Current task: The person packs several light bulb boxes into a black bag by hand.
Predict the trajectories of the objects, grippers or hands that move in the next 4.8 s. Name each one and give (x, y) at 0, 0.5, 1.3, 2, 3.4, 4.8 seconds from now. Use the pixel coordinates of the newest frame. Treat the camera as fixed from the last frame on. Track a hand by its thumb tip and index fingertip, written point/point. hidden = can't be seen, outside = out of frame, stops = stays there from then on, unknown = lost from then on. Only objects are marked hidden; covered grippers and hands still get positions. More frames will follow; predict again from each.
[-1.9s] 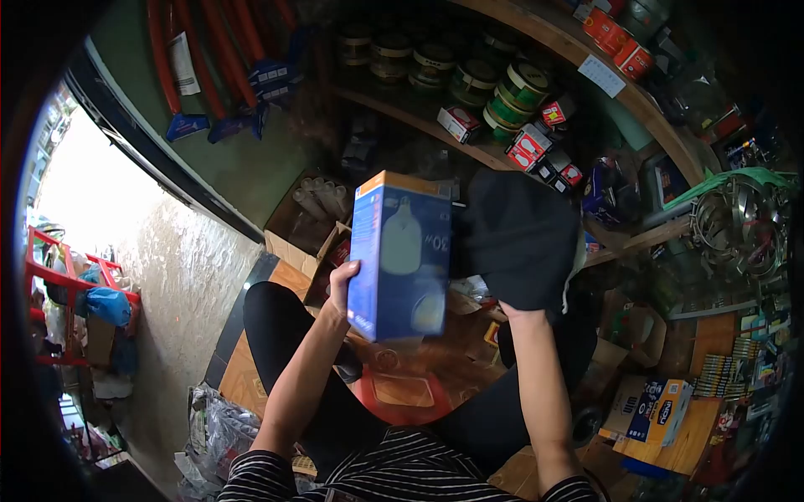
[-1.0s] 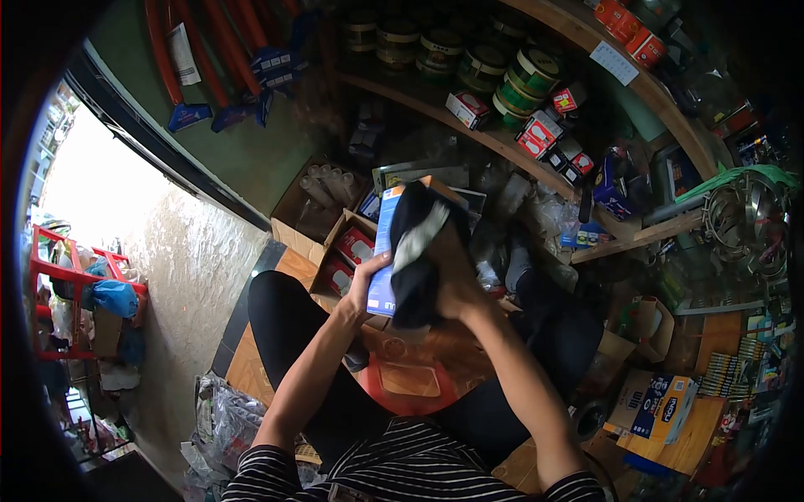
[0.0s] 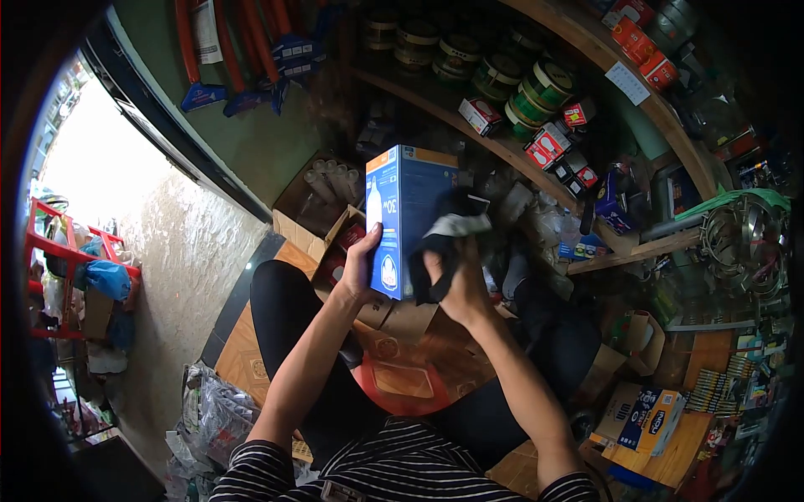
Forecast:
blue LED light bulb box: (408, 223) (422, 184) (432, 218) (423, 212) (394, 211) (404, 272)
black cloth bag: (447, 245) (403, 257) (394, 290) (426, 259) (418, 252) (428, 248)
left hand: (371, 222)/(404, 226) (385, 235)/(411, 226) (382, 249)/(405, 238) (400, 244)/(421, 248) (356, 212)/(408, 213) (385, 238)/(419, 244)
right hand: (421, 254)/(430, 234) (407, 270)/(401, 224) (385, 292)/(387, 229) (425, 250)/(425, 209) (425, 249)/(438, 202) (415, 260)/(442, 206)

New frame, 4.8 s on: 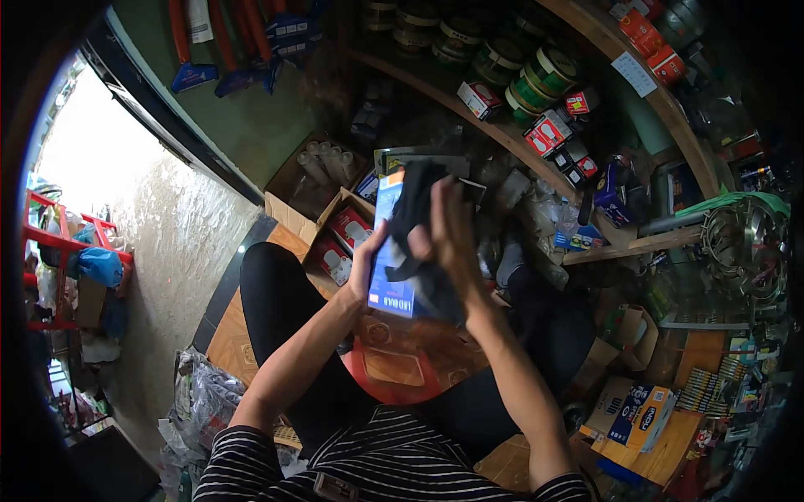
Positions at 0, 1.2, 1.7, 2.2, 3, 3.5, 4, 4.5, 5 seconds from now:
blue LED light bulb box: (396, 257) (407, 312) (416, 314) (399, 240) (357, 245) (351, 250) (346, 255) (360, 249) (395, 295)
black cloth bag: (421, 232) (424, 269) (430, 263) (417, 245) (417, 238) (410, 236) (406, 236) (409, 239) (408, 233)
left hand: (377, 222)/(412, 229) (386, 249)/(415, 247) (426, 304)/(421, 225) (422, 274)/(402, 200) (422, 271)/(406, 207) (416, 274)/(402, 207) (407, 276)/(399, 207) (422, 273)/(410, 213) (420, 264)/(409, 205)
right hand: (407, 245)/(437, 189) (407, 226)/(422, 166) (408, 281)/(419, 216) (414, 248)/(438, 203) (417, 230)/(435, 194) (408, 246)/(420, 206) (408, 247)/(416, 209) (420, 225)/(432, 199) (405, 256)/(440, 195)

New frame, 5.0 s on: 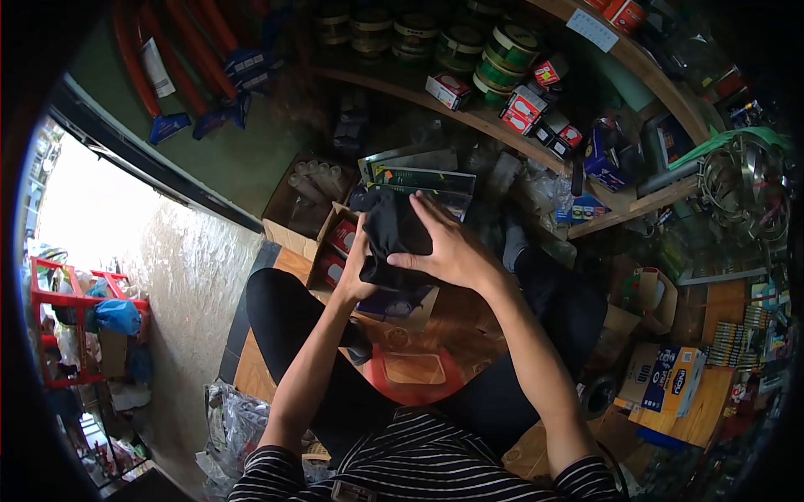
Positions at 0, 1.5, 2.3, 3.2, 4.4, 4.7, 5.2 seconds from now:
blue LED light bulb box: (392, 299) (364, 216) (392, 301) (387, 300) (382, 279) (376, 232) (384, 273)
black cloth bag: (393, 236) (388, 257) (412, 249) (407, 245) (414, 257) (385, 279) (413, 248)
left hand: (410, 264)/(391, 208) (366, 224)/(368, 209) (397, 280)/(390, 220) (385, 270)/(375, 216) (360, 218)/(398, 215) (334, 211)/(378, 204) (348, 216)/(382, 208)
right hand: (393, 259)/(419, 193) (385, 253)/(390, 223) (417, 210)/(419, 186) (419, 214)/(415, 190) (410, 212)/(417, 179) (361, 294)/(362, 232) (397, 237)/(398, 197)

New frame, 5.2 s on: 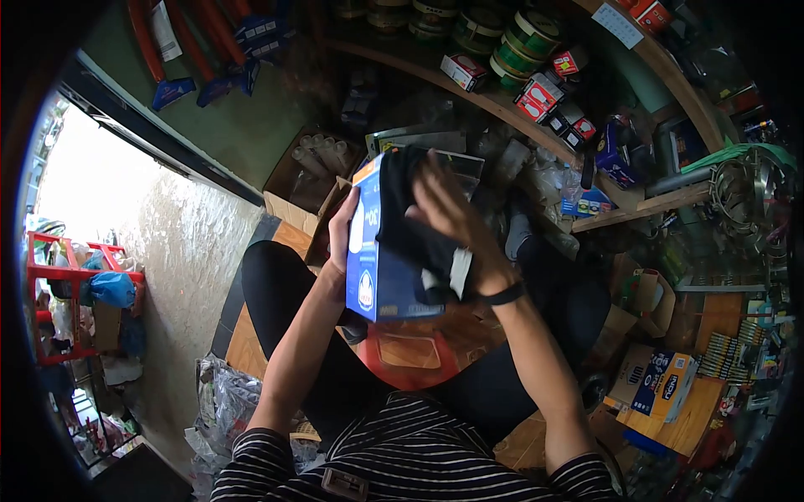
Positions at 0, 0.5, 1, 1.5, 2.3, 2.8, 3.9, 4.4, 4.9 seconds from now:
blue LED light bulb box: (387, 251) (393, 213) (427, 206) (410, 247) (404, 223) (412, 227) (415, 222) (403, 225) (401, 228)
black cloth bag: (421, 226) (450, 227) (494, 208) (466, 206) (424, 220) (440, 223) (447, 231) (418, 204) (418, 212)
left hand: (353, 189)/(389, 183) (359, 180)/(392, 187) (381, 202)/(404, 197) (383, 237)/(398, 213) (420, 265)/(397, 180) (430, 271)/(402, 183) (424, 261)/(395, 177) (417, 257)/(392, 174) (429, 267)/(392, 180)
right hand: (404, 213)/(409, 171) (455, 195)/(457, 172) (512, 156)/(512, 156) (497, 184)/(471, 151) (424, 210)/(431, 172) (435, 188)/(442, 164) (444, 197)/(446, 195) (406, 218)/(400, 204) (429, 207)/(443, 165)

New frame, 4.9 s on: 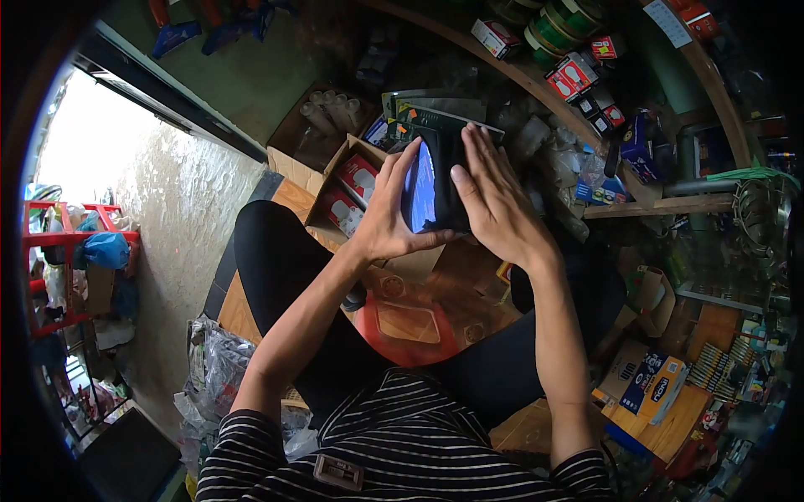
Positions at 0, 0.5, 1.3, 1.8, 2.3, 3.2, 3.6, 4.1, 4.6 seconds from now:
blue LED light bulb box: (421, 192) (418, 197) (405, 207) (401, 225) (403, 219) (402, 234) stops
black cloth bag: (443, 176) (438, 170) (425, 174) (419, 175) (430, 177) (434, 183) (424, 170) (418, 169) (428, 188)
left hand: (448, 238)/(416, 139) (443, 228)/(414, 145) (429, 223)/(411, 153) (406, 217)/(396, 153) (418, 229)/(408, 168) (412, 218)/(411, 163) (411, 211)/(401, 156) (414, 218)/(399, 156) (410, 215)/(406, 154)
right hand: (459, 172)/(475, 129) (442, 173)/(465, 130) (444, 184)/(435, 141) (442, 183)/(430, 145) (437, 185)/(432, 138) (466, 168)/(456, 137) (446, 186)/(435, 146) (430, 188)/(429, 139) (425, 203)/(438, 135)

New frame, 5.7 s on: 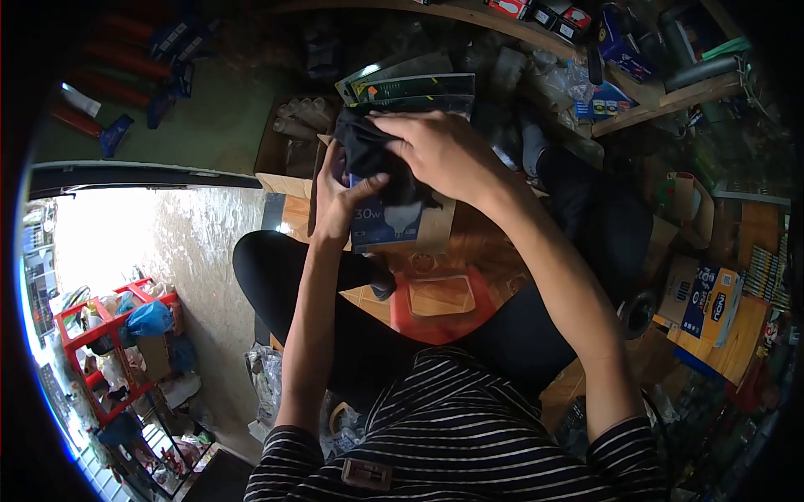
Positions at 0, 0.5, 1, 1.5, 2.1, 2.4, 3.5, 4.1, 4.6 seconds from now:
blue LED light bulb box: (381, 207) (359, 183) (376, 165) (385, 147) (233, 147) stops
black cloth bag: (377, 153) (484, 96) (518, 91) (495, 97) (412, 162) (373, 148) (376, 149) (332, 163) (275, 202)
left hand: (388, 183)/(357, 131) (333, 167)/(343, 176) (349, 165)/(340, 171) (353, 162)/(342, 160) (345, 135)/(376, 132) (315, 141)/(357, 129) (345, 156)/(372, 173) (365, 143)/(365, 132) (234, 170)/(237, 127)
right hand: (387, 147)/(376, 118) (497, 57)/(474, 37) (558, 40)/(540, 20) (510, 54)/(498, 30) (426, 143)/(424, 124) (389, 165)/(402, 131) (413, 118)/(406, 120) (348, 267)/(330, 249) (326, 252)/(323, 200)

